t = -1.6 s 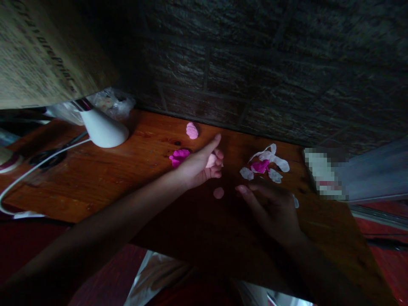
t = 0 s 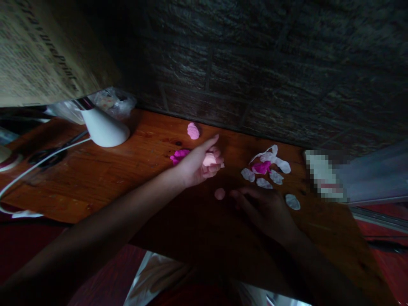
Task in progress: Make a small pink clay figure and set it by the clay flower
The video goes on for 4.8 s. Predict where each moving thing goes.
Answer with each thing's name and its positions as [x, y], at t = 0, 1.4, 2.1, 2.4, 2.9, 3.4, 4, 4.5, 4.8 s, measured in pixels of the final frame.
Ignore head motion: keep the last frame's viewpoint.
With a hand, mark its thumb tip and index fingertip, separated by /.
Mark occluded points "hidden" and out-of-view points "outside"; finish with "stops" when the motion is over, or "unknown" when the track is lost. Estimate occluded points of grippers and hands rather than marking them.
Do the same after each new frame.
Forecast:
larger pale pink clay lump: [209, 159] [224, 153] [216, 148] [212, 145] [223, 160] [234, 173] [238, 185] [242, 189] [242, 190]
small pale pink clay ball: [220, 194] [230, 194] [233, 191] [234, 191] [234, 193] [259, 174] [249, 182] stops
left hand: [221, 134]/[215, 154] [230, 137]/[238, 148] [223, 129]/[208, 160] [224, 127]/[222, 135] [216, 122]/[203, 149] [243, 186]/[245, 167] [245, 195]/[243, 187] [245, 197]/[246, 179] [248, 200]/[245, 189]
right hand: [234, 193]/[233, 205] [228, 195]/[224, 190] [232, 193]/[229, 190] [233, 193]/[230, 189] [232, 195]/[229, 190] [257, 181]/[255, 168] [249, 186]/[245, 181] stops

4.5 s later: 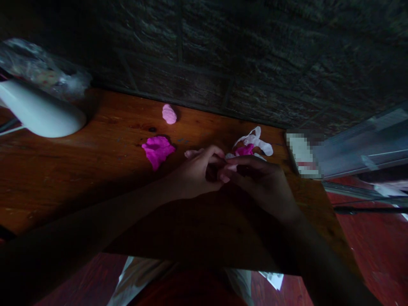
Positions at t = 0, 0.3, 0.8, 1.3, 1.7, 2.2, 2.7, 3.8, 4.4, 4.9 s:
larger pale pink clay lump: [223, 176] [222, 177] [221, 176] [229, 175] [228, 175] [225, 179] [226, 171] [226, 167] [226, 160] [232, 167]
small pale pink clay ball: [231, 167] [230, 170] [226, 173] [231, 161] [233, 166] [230, 172] [229, 161] [234, 165] [233, 152] [236, 157]
left hand: [226, 184]/[227, 165] [229, 187]/[226, 176] [230, 186]/[228, 171] [234, 176]/[235, 163] [232, 186]/[233, 170] [232, 187]/[233, 172] [231, 181]/[232, 158] [236, 176]/[234, 161] [236, 172]/[231, 151] [238, 163]/[237, 157]
right hand: [227, 173]/[225, 163] [227, 174]/[226, 166] [223, 176]/[221, 170] [237, 167]/[232, 154] [235, 167]/[229, 159] [229, 174]/[225, 169] [244, 158]/[234, 154] [235, 168]/[232, 160] [241, 160]/[236, 153] [238, 160]/[238, 151]

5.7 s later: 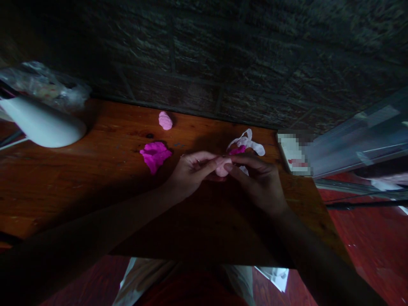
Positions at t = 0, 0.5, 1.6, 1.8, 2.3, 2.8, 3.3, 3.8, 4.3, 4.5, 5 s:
larger pale pink clay lump: [221, 170] [223, 166] [221, 161] [220, 161] [224, 165] [223, 162] [223, 162] [228, 166] [227, 169] stops
small pale pink clay ball: [227, 162] [228, 157] [226, 152] [225, 153] [227, 156] [226, 153] [227, 152] [230, 154] [231, 158] stops
left hand: [227, 161]/[226, 165] [229, 168]/[231, 155] [226, 154]/[229, 148] [224, 156]/[227, 150] [233, 179]/[232, 152] [230, 171]/[229, 151] [226, 165]/[229, 145] [228, 167]/[234, 146] [229, 167]/[236, 155] [225, 160]/[231, 152] [229, 167]/[230, 155]
right hand: [226, 169]/[226, 160] [232, 164]/[229, 151] [239, 157]/[237, 140] [237, 157]/[232, 148] [231, 161]/[229, 152] [232, 162]/[229, 149] [239, 159]/[232, 146] [237, 162]/[233, 150] [236, 164]/[236, 154] [234, 169]/[232, 149] [231, 168]/[230, 155]

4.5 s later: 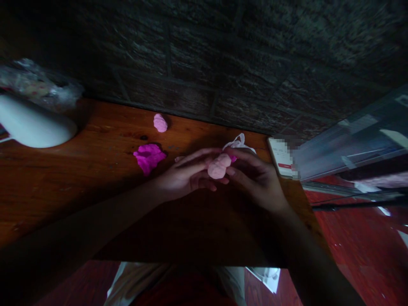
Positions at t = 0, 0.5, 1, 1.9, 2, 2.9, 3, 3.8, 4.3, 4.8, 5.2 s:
larger pale pink clay lump: [217, 170] [217, 171] [217, 166] [214, 168] [214, 170] [212, 162] [213, 163] [216, 172] [216, 178] [216, 178] [218, 175]
small pale pink clay ball: [224, 161] [224, 161] [224, 162] [220, 159] [219, 160] [219, 154] [219, 154] [227, 168] [229, 175] [229, 174] [232, 173]
left hand: [218, 163]/[225, 154] [222, 169]/[224, 158] [225, 177]/[225, 160] [220, 163]/[221, 156] [220, 163]/[220, 158] [222, 175]/[220, 146] [222, 175]/[219, 148] [224, 186]/[230, 166] [217, 188]/[224, 174] [220, 181]/[226, 174] [224, 185]/[229, 167]
right hand: [227, 171]/[226, 152] [224, 171]/[223, 157] [222, 169]/[222, 160] [222, 167]/[220, 156] [222, 166]/[219, 157] [224, 165]/[221, 150] [223, 166]/[222, 149] [228, 178]/[225, 159] [228, 188]/[221, 169] [226, 188]/[221, 169] [226, 185]/[220, 165]

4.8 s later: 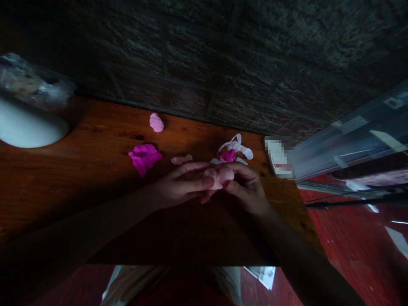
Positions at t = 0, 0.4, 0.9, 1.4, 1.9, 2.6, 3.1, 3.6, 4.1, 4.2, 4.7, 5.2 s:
larger pale pink clay lump: [213, 178] [215, 176] [214, 170] [219, 165] [217, 164] [219, 163] [213, 156] [240, 134] [207, 170] [208, 170] [209, 168] [211, 174]
small pale pink clay ball: [226, 175] [229, 174] [227, 169] [225, 153] [223, 152] [222, 152] [218, 146] [248, 125] [214, 162] [214, 163] [220, 165] [222, 174]
left hand: [217, 182]/[223, 175] [221, 186]/[226, 168] [222, 176]/[224, 166] [213, 165]/[218, 150] [216, 170]/[216, 160] [218, 159]/[220, 149] [218, 144]/[218, 138] [247, 119]/[246, 113] [210, 168]/[210, 155] [210, 168]/[208, 159] [215, 172]/[217, 158] [216, 183]/[213, 168]
right hand: [222, 188]/[218, 170] [223, 185]/[217, 166] [223, 177]/[219, 162] [228, 164]/[222, 149] [214, 174]/[218, 158] [218, 172]/[220, 155] [217, 165]/[218, 148] [269, 138]/[258, 130] [215, 173]/[215, 158] [216, 173]/[215, 159] [218, 176]/[216, 158] [220, 183]/[214, 171]

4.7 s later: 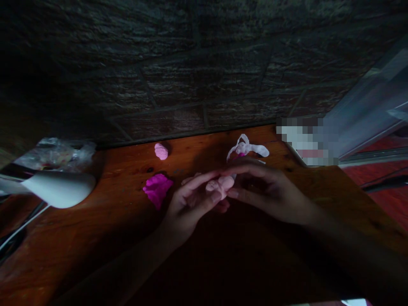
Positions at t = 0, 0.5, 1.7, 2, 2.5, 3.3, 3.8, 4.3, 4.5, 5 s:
larger pale pink clay lump: [215, 190] [220, 195] [214, 185] [214, 181] [217, 183] [217, 185] [216, 189] [216, 187] [216, 183] [217, 183]
small pale pink clay ball: [226, 182] [232, 191] [213, 174] [210, 171] [211, 173] [209, 177] [213, 176] [216, 176] [213, 175] [217, 176]
left hand: [222, 193]/[221, 175] [229, 203]/[222, 185] [220, 190]/[207, 169] [217, 187]/[207, 171] [210, 177]/[205, 167] [204, 176]/[208, 168] [209, 177]/[210, 173] [223, 202]/[218, 165] [219, 196]/[210, 158] [220, 192]/[217, 172]
right hand: [228, 195]/[219, 177] [233, 203]/[222, 191] [225, 188]/[212, 171] [220, 193]/[211, 169] [219, 192]/[217, 169] [221, 196]/[217, 177] [221, 197]/[211, 173] [221, 194]/[216, 169] [222, 194]/[216, 165] [225, 189]/[216, 171]

